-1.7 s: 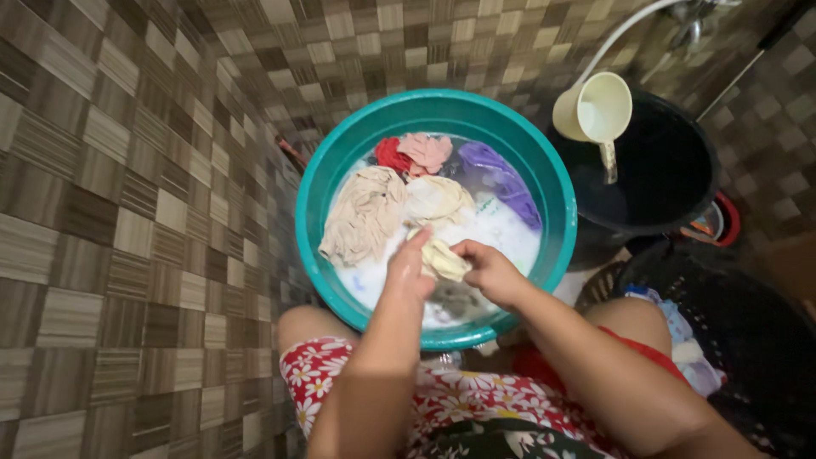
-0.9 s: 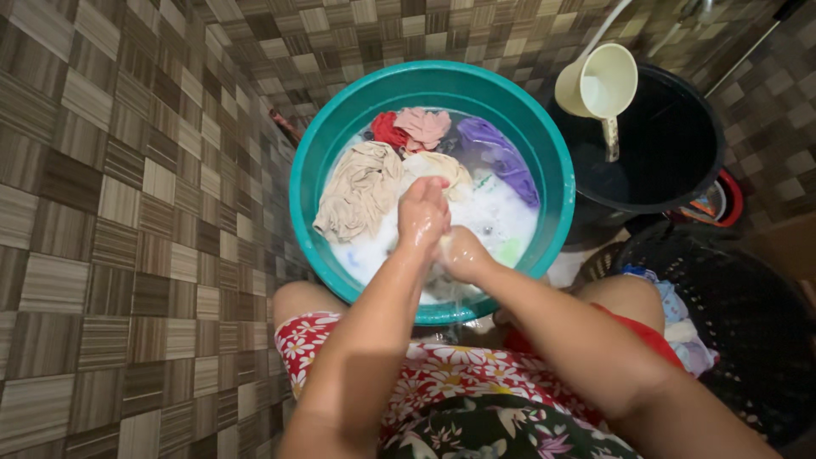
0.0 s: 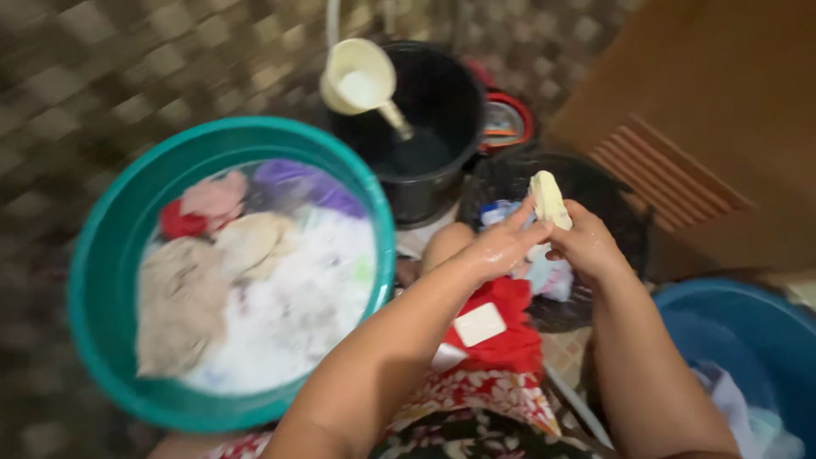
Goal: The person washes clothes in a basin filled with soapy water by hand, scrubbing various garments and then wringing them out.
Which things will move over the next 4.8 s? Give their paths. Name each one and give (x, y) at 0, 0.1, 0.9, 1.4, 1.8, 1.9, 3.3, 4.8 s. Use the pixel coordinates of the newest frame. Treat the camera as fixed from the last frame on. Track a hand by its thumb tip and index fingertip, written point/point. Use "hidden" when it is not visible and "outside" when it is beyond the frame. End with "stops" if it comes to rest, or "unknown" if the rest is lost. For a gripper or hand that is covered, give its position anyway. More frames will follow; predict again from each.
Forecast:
small pale yellow garment: (549, 201) (574, 205) (513, 243) stops
small light green garment: (363, 269) (363, 269) hidden hidden (329, 310) (299, 297) (309, 292) (321, 311)
left hand: (544, 227)/(527, 199) (571, 233)/(555, 209) (378, 246)/(375, 239) (345, 351)/(340, 345) (301, 325)/(309, 314) (275, 314)/(303, 298) (272, 332)/(271, 326) (285, 328)/(287, 326)
right hand: (539, 224)/(543, 212) (566, 223)/(581, 208) (382, 253)/(374, 233) (360, 299)/(360, 298) (323, 305)/(320, 300) (303, 263)/(298, 265) (327, 222)/(333, 224) (355, 272)/(350, 259)

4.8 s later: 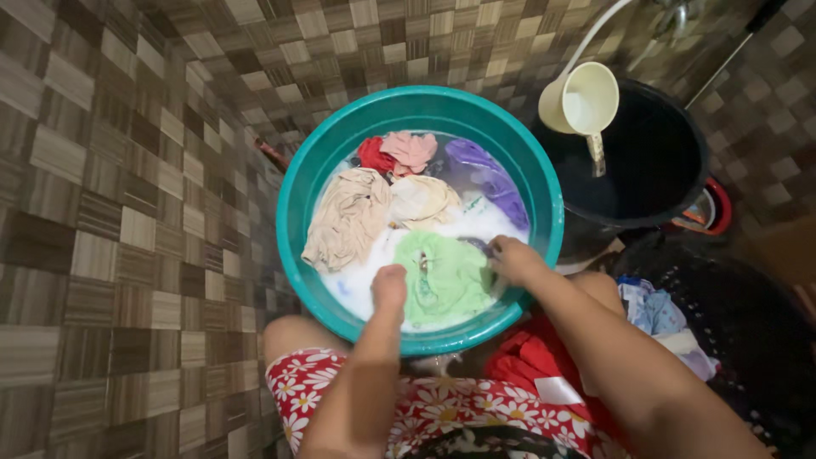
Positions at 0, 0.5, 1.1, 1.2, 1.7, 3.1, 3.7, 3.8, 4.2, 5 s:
small light green garment: (441, 274) (437, 266) (439, 263) (447, 265) (455, 287) hidden (464, 263) (445, 273) (449, 255) (432, 265)
left hand: (404, 268)/(405, 268) (453, 289)/(450, 291) (423, 231)/(442, 237) (426, 232)/(444, 237) (427, 237)/(444, 245) (415, 232)/(430, 236) (422, 237)/(428, 255) (414, 236)/(426, 249) (438, 297)/(431, 299) (401, 267)/(413, 257)
right hand: (492, 262)/(492, 247) (449, 266)/(441, 263) (433, 248)/(427, 245) (414, 271)/(413, 265) (410, 292)/(413, 281) (415, 272)/(412, 270) (410, 273)/(416, 272) (445, 228)/(449, 229) (458, 205)/(459, 213) (391, 299)/(391, 287)

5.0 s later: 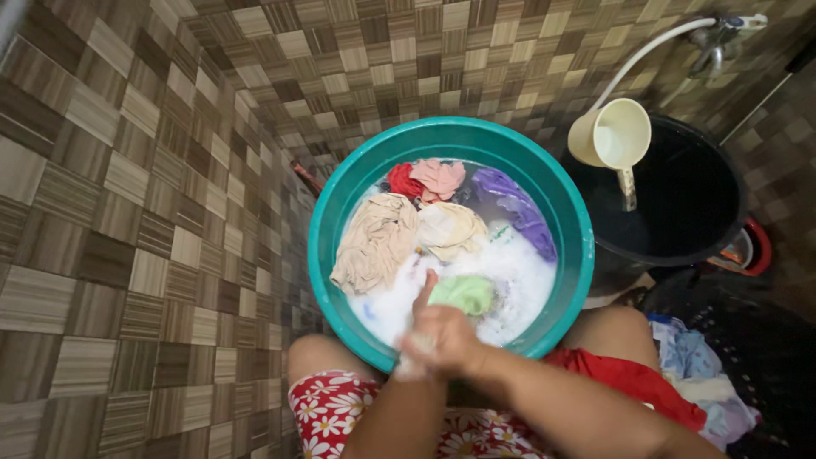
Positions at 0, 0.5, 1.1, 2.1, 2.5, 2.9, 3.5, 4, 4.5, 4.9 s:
small light green garment: (460, 297) (457, 303) (459, 306) (468, 301) (458, 311) (452, 280) (458, 305) (447, 285) (477, 300) (469, 301)
left hand: (428, 296)/(441, 287) (447, 279)/(463, 282) (405, 281)/(423, 282) (444, 272)/(463, 274) (445, 267)/(465, 277) (387, 266)/(436, 255) (472, 319)/(469, 320) (412, 260)/(436, 258) (465, 267)/(482, 274) (432, 264)/(475, 271)
right hand: (419, 330)/(419, 317) (449, 289)/(453, 287) (492, 264)/(504, 282) (420, 311)/(426, 304) (420, 329)/(427, 320) (495, 242)/(505, 257) (471, 279)/(480, 277) (459, 303)/(454, 283) (466, 255)/(475, 269) (464, 264)/(478, 260)

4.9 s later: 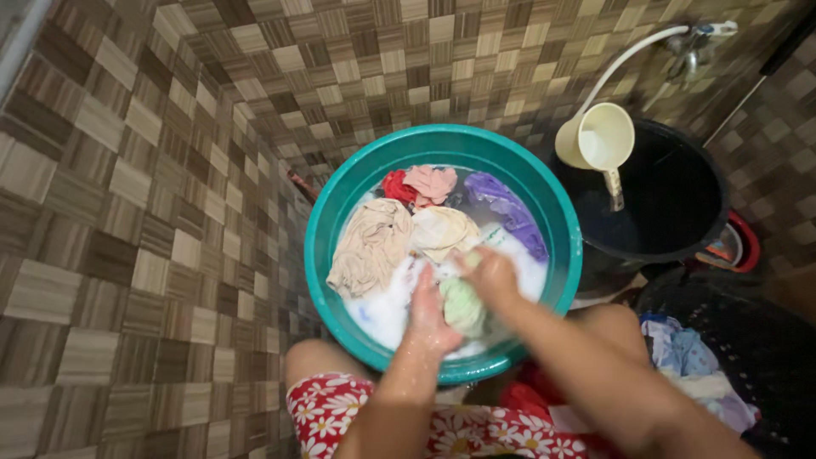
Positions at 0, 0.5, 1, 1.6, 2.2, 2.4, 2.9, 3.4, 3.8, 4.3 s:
small light green garment: (462, 302) (457, 294) (457, 314) (422, 308) (451, 307) (453, 289) (457, 286) (468, 295) (463, 310) (414, 312)
left hand: (424, 267)/(467, 273) (355, 276)/(426, 269) (463, 316)/(459, 324) (421, 271)/(441, 271) (434, 271)/(456, 283) (429, 265)/(451, 266) (374, 270)/(438, 259) (391, 279)/(430, 282) (464, 310)/(463, 310) (432, 273)/(445, 274)
right hand: (455, 267)/(469, 262) (512, 257)/(518, 272) (485, 295)/(493, 290) (416, 313)/(419, 298) (407, 338)/(418, 326) (457, 256)/(476, 262) (482, 286)/(482, 286) (498, 282)/(497, 280) (459, 289)/(458, 263) (400, 344)/(406, 322)

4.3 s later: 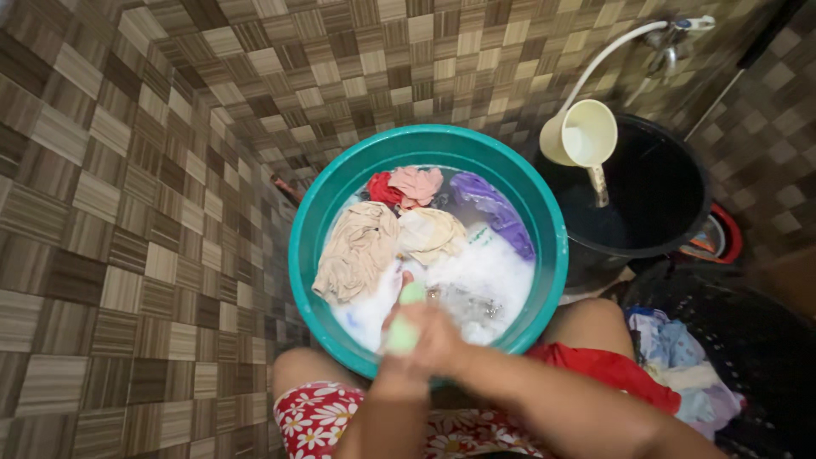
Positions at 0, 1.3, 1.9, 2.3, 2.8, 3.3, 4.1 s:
small light green garment: (407, 319) (467, 311) (427, 290) (450, 307) (448, 310) (442, 281) (436, 317)
left hand: (424, 278)/(437, 279) (436, 314)/(441, 309) (400, 267)/(420, 262) (432, 278)/(452, 280) (423, 277)/(445, 279) (382, 263)/(442, 247) (441, 321)/(442, 316)
right hand: (393, 353)/(399, 330) (472, 279)/(488, 275) (436, 300)/(433, 285) (426, 270)/(435, 279) (449, 274)/(462, 276) (463, 289)/(457, 268) (454, 312)/(452, 288)

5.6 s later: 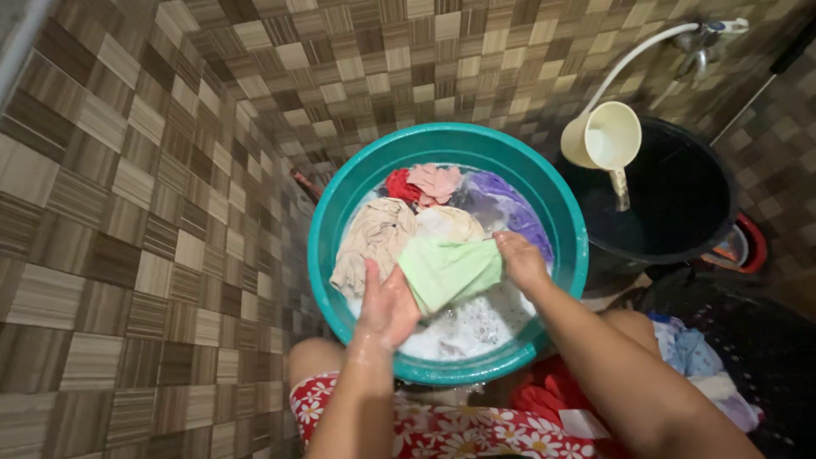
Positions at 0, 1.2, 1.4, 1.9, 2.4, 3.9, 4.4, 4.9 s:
small light green garment: (450, 270) (439, 286) (431, 286) (454, 280) (452, 290) (443, 262) (464, 234) hidden
left hand: (364, 258)/(425, 244) (420, 254)/(439, 253) (439, 262)/(454, 259) (435, 259)/(455, 262) (449, 302)/(436, 290) (442, 233)/(434, 223) (487, 226)/(497, 220) (428, 246)/(442, 274)
right hand: (500, 238)/(497, 236) (429, 306)/(430, 275) (420, 293)/(424, 282) (447, 271)/(452, 270) (472, 298)/(472, 290) (460, 288)/(456, 248) (454, 290)/(447, 258) (446, 317)/(454, 314)

